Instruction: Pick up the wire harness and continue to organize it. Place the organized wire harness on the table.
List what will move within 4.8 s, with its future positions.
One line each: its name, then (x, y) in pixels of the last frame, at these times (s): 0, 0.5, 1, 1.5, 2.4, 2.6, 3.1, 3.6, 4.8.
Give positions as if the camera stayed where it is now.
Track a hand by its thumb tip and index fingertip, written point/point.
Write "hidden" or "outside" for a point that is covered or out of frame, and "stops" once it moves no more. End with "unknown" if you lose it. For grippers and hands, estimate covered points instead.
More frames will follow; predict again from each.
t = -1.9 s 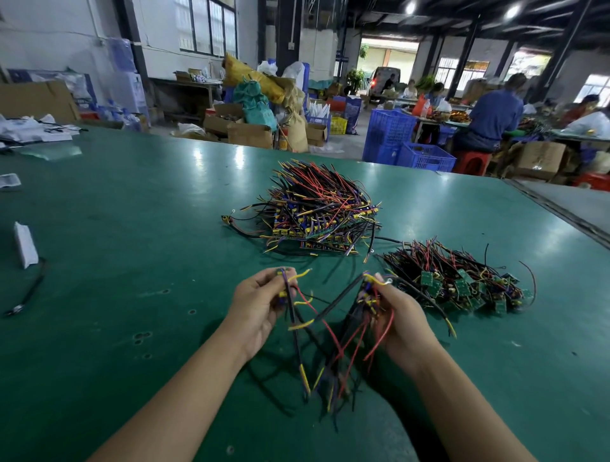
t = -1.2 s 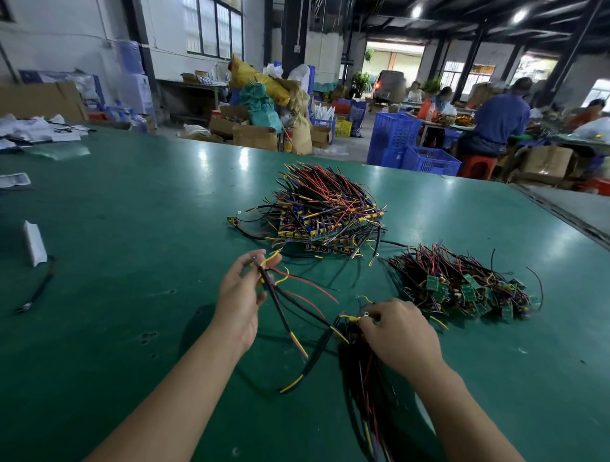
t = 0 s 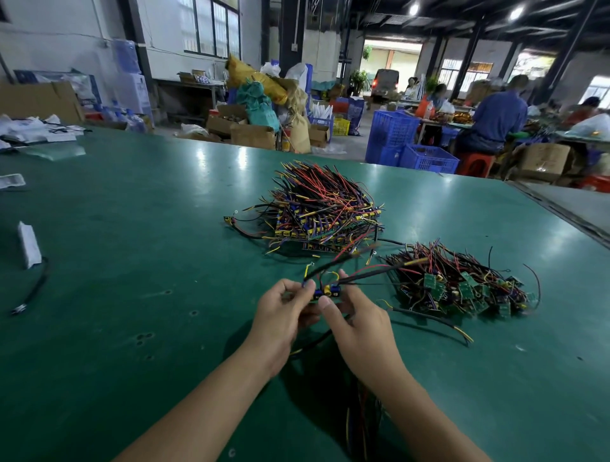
wire harness with small circuit boards: (327, 289) (337, 292) (330, 296) (335, 293) (345, 295) (348, 294) (354, 297) (320, 303) (455, 255)
left hand: (313, 282)/(308, 293) (325, 296)/(330, 293) (321, 301)/(331, 293) (320, 292)/(328, 294) (329, 287)/(341, 306) (336, 294)/(330, 321) (331, 285)/(335, 292) (328, 287)/(323, 285) (338, 308)/(336, 301)
right hand: (320, 298)/(323, 297) (334, 296)/(332, 298) (331, 297)/(327, 301) (347, 289)/(344, 279) (336, 288)/(332, 282) (335, 289)/(330, 288) (341, 289)/(333, 285) (317, 334)/(320, 335) (455, 264)/(455, 254)

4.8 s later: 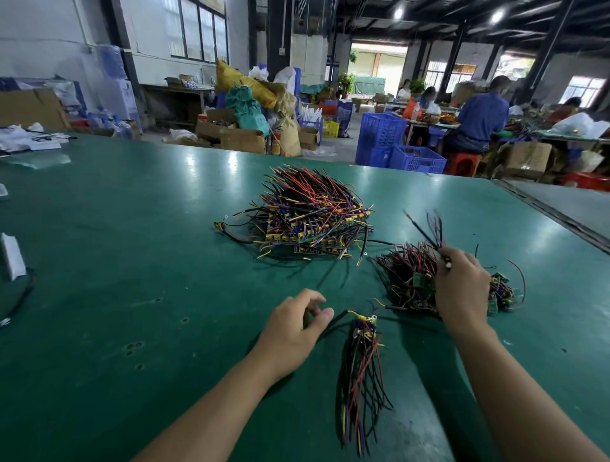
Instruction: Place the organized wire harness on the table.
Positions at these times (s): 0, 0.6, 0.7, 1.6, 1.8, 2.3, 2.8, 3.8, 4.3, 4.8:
wire harness with small circuit boards: hidden hidden hidden hidden hidden (335, 318) (324, 321) (315, 298) (312, 302) (317, 306)
wire harness bundle on a circuit board strip: (362, 367) (362, 367) (362, 361) (373, 329) (377, 329) (372, 347) (360, 344) (362, 296) (358, 295) (363, 310)
left hand: (329, 310)/(327, 303) (336, 329)/(331, 319) (333, 323)/(330, 321) (329, 310)/(337, 315) (333, 337)/(345, 333) (348, 323)/(337, 298) (338, 321)/(338, 326) (329, 298)/(327, 297) (331, 302)/(328, 303) (334, 308)/(326, 315)
right hand: (442, 263)/(442, 253) (387, 291)/(381, 283) (378, 313)/(364, 301) (363, 298)/(363, 294) (365, 298)/(358, 293) (345, 314)/(334, 313) (342, 319)/(335, 311) (338, 312)/(335, 306) (354, 301)/(335, 306) (341, 312)/(336, 310)

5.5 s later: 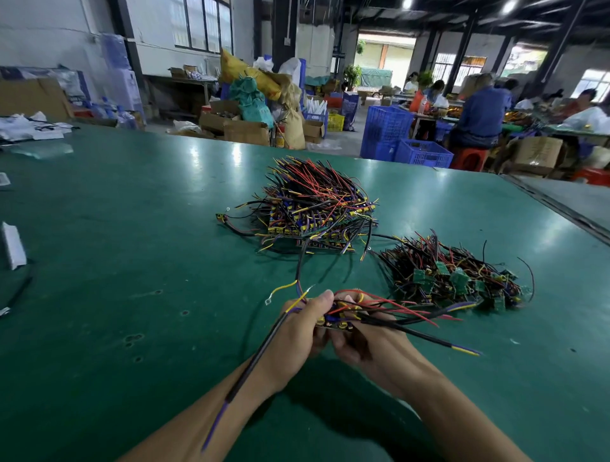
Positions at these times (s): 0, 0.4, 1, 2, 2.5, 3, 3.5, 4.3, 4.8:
wire harness with small circuit boards: (310, 308) (303, 306) (295, 287) (324, 298) (335, 323) (339, 323) (342, 322) (336, 329) (333, 331)
wire harness bundle on a circuit board strip: (367, 313) (355, 312) (371, 318) (326, 387) stops
left hand: (336, 291)/(351, 329) (319, 289)/(329, 321) (304, 271)/(302, 303) (322, 287)/(339, 277) (337, 300)/(329, 304) (342, 299)/(355, 329) (344, 301)/(320, 341) (336, 308)/(314, 347) (334, 306)/(314, 353)
right hand: (335, 307)/(330, 316) (327, 310)/(325, 310) (345, 306)/(348, 298) (352, 286)/(342, 280) (337, 302)/(333, 332) (337, 298)/(337, 340) (341, 302)/(327, 347) (337, 308)/(314, 353) (336, 307)/(336, 357)

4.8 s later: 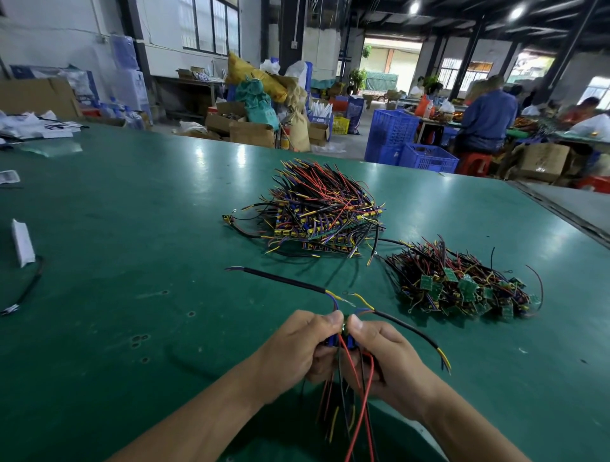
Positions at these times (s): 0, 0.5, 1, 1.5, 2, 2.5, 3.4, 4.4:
wire harness with small circuit boards: (341, 337) (344, 333) (347, 327) (344, 326) (356, 321) (346, 308) (375, 338) (347, 330)
left hand: (343, 312)/(321, 359) (348, 307)/(337, 354) (351, 299)/(359, 329) (341, 298)/(332, 335) (360, 318)/(346, 334) (341, 279)/(332, 322) (370, 326)/(368, 343) (353, 302)/(354, 344)
right hand: (345, 313)/(344, 364) (338, 308)/(347, 363) (346, 297)/(335, 343) (347, 302)/(336, 346) (359, 304)/(358, 343) (363, 288)/(363, 341) (362, 312)/(358, 348) (345, 324)/(349, 354)

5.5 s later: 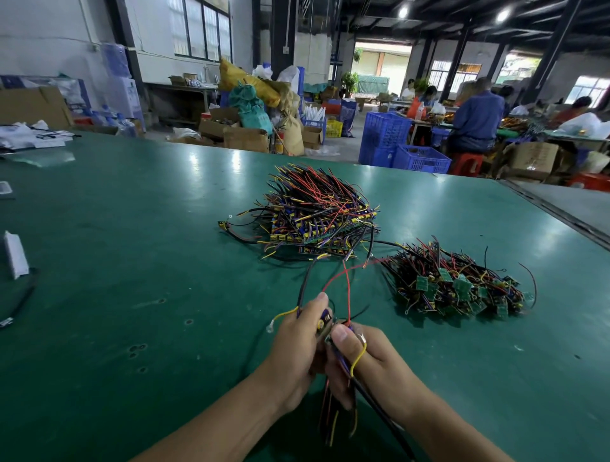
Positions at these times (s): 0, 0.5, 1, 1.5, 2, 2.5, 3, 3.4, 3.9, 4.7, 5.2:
wire harness with small circuit boards: (332, 331) (331, 319) (347, 309) (344, 318) (333, 315) (347, 315) (357, 316) (382, 301) (348, 318) (333, 311) (329, 303)
left hand: (328, 297)/(324, 333) (318, 288)/(324, 313) (334, 317)/(339, 303) (348, 323)/(337, 316) (341, 319)/(331, 309) (348, 315)/(331, 312) (343, 341)/(355, 309) (329, 323)/(337, 302) (374, 336)/(363, 316) (349, 320)/(341, 294) (308, 286)/(307, 278)
right hand: (331, 322)/(336, 369) (341, 313)/(326, 318) (350, 319)/(345, 291) (335, 325)/(346, 308) (340, 338)/(339, 333) (342, 312)/(328, 300) (326, 313)/(335, 309) (362, 296)/(354, 299) (334, 354)/(327, 357) (345, 312)/(330, 307) (348, 315)/(335, 303)

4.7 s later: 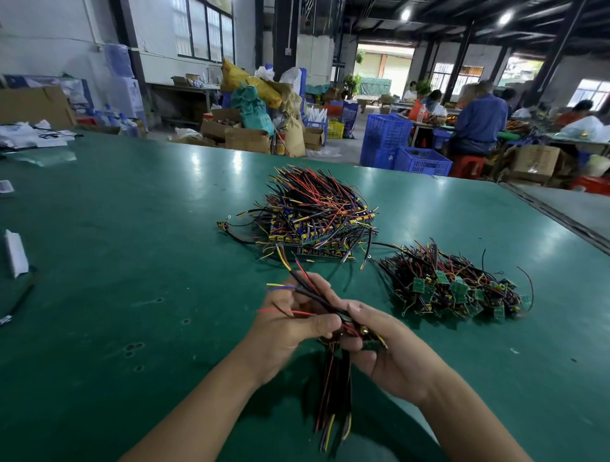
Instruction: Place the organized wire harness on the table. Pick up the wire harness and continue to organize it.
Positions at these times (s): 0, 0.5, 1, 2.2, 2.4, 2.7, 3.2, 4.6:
wire harness with small circuit boards: (329, 312) (324, 304) (384, 268) hidden hidden hidden hidden hidden
wire harness bundle on a circuit board strip: (335, 389) (335, 389) (335, 389) (345, 350) (343, 343) (338, 305) (339, 299) (351, 330)
left hand: (344, 322)/(336, 295) (304, 287)/(303, 280) (313, 299)/(312, 288) (338, 321)/(330, 306) (341, 315)/(338, 321) (331, 301)/(332, 325) (338, 308)/(337, 318) (356, 316)/(342, 345)
right hand: (340, 313)/(326, 308) (344, 316)/(331, 304) (385, 279)/(384, 267) (354, 312)/(335, 303) (348, 333)/(333, 315) (328, 339)/(326, 305) (331, 330)/(332, 310) (350, 300)/(348, 349)

